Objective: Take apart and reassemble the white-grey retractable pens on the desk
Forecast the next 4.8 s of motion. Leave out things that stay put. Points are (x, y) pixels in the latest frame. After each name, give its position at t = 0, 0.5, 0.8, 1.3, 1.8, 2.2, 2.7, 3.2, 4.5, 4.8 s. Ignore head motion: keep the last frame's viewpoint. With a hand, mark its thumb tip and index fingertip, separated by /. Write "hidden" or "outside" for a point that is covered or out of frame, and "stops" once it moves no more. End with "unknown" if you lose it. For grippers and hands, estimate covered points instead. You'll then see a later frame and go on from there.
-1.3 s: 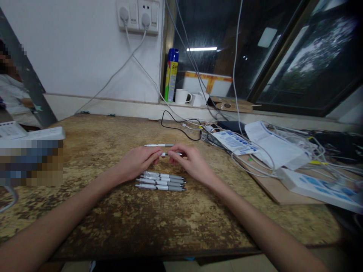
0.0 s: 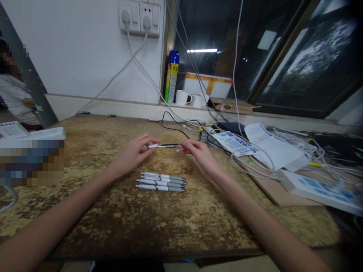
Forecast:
white-grey retractable pen: (151, 147) (148, 146) (148, 147) (147, 147) (149, 146) (151, 144) (153, 147) (154, 154) stops
grey pen grip section: (182, 150) (185, 150) (185, 146) (188, 143) (184, 146) (186, 148) (182, 149) (181, 150) (185, 144) (182, 147)
black ink refill: (168, 144) (170, 144) (168, 140) (168, 144) (171, 138) (171, 141) (169, 146) (167, 153) stops
left hand: (156, 148)/(161, 145) (154, 147)/(156, 144) (154, 147)/(157, 145) (155, 148)/(157, 146) (156, 147)/(159, 143) (152, 142)/(157, 142) (157, 148)/(161, 146) (160, 155)/(163, 153) stops
right hand: (182, 142)/(179, 149) (185, 139)/(183, 149) (182, 142)/(180, 146) (181, 145)/(182, 143) (184, 140)/(181, 145) (185, 138)/(182, 146) (180, 144)/(179, 148) (175, 151)/(173, 153) (184, 144)/(179, 144) (181, 147)/(175, 147)

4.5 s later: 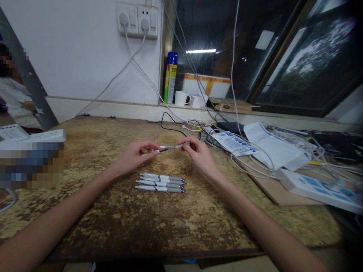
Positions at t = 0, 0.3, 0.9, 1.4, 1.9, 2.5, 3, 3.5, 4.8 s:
white-grey retractable pen: (151, 153) (153, 154) (162, 156) (163, 158) (162, 157) (162, 156) (163, 159) (162, 158) (152, 153)
left hand: (159, 153)/(161, 151) (160, 154)/(162, 153) (163, 157)/(166, 155) (165, 160)/(167, 158) (163, 158)/(166, 157) (164, 157)/(166, 157) (165, 161)/(166, 158) (165, 161)/(167, 163) (159, 147)/(165, 150)
right hand: (183, 145)/(178, 145) (180, 148)/(174, 148) (171, 156)/(165, 154) (168, 155)/(166, 155) (172, 150)/(166, 154) (170, 154)/(170, 156) (170, 153)/(176, 168) (171, 152)/(178, 168) (168, 152)/(169, 157)

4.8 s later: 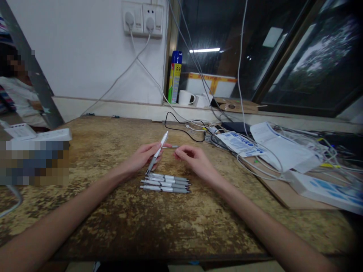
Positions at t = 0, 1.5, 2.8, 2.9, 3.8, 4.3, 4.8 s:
white-grey retractable pen: (158, 152) (198, 150) (197, 144) (183, 146) (165, 173) stops
left hand: (165, 146)/(170, 150) (159, 151)/(161, 154) (168, 158)/(171, 155) (169, 156)/(172, 150) (157, 173)/(157, 173) (160, 154)/(160, 156) (162, 148)/(162, 148)
right hand: (174, 151)/(174, 157) (214, 132)/(214, 136) (197, 134)/(197, 135) (183, 146)/(183, 142) (175, 173)/(174, 175) (176, 167)/(177, 172) (178, 164)/(180, 164)

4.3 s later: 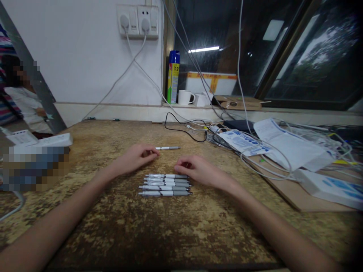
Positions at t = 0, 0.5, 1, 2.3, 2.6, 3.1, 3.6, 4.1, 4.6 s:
white-grey retractable pen: (164, 148) (165, 149) (169, 151) (169, 157) (169, 159) (170, 160) (169, 160) (163, 157) (156, 151)
grey pen grip section: hidden hidden hidden hidden hidden hidden hidden (185, 153) (193, 144)
left hand: (159, 156)/(160, 158) (162, 150)/(162, 149) (165, 153)/(166, 154) (168, 158)/(168, 162) (169, 160)/(170, 163) (169, 160)/(168, 164) (167, 160)/(166, 165) (167, 156)/(169, 161) (163, 152)/(166, 152)
right hand: (175, 169)/(177, 174) (178, 165)/(180, 166) (179, 155)/(179, 152) (172, 159)/(173, 160) (173, 160)/(174, 161) (172, 161)/(174, 163) (171, 163)/(171, 162) (176, 157)/(176, 154) (187, 146)/(185, 146)

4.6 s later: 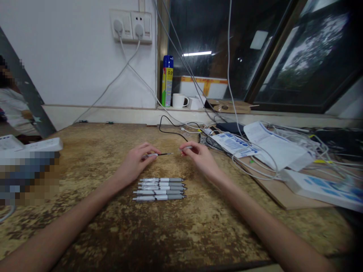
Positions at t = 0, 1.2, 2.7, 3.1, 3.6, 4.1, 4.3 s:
grey pen grip section: (187, 148) (187, 147) (186, 155) (184, 154) (180, 156) (185, 148) (183, 149)
black ink refill: (163, 154) (169, 147) (174, 148) (171, 149) (168, 156) stops
left hand: (158, 156)/(160, 156) (153, 152)/(154, 151) (155, 151)/(159, 150) (157, 153)/(160, 151) (162, 159)/(164, 157) (159, 156)/(160, 155) (159, 156)/(161, 155)
right hand: (182, 149)/(179, 150) (181, 149)/(180, 148) (186, 143)/(185, 154) (182, 145)/(181, 155) (174, 154)/(174, 160) (183, 149)/(179, 147) (181, 150)/(177, 148)

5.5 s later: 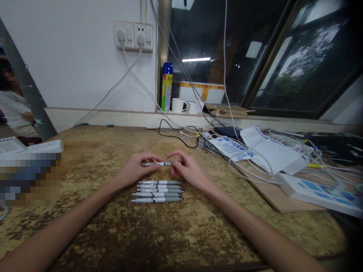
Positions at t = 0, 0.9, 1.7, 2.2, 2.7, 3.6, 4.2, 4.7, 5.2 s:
white-grey retractable pen: (161, 164) (160, 163) (150, 151) (162, 163) (188, 146) (197, 152) stops
left hand: (162, 166)/(164, 163) (161, 165)/(162, 168) (153, 148)/(156, 151) (164, 163)/(163, 170) (161, 162)/(163, 167) (155, 162)/(154, 166) stops
right hand: (170, 160)/(167, 159) (169, 161)/(173, 172) (165, 161)/(165, 170) (165, 159)/(166, 160) (197, 137)/(198, 139) (208, 134)/(204, 139) (205, 134)/(200, 136) (205, 133)/(201, 135) (208, 133)/(203, 134)

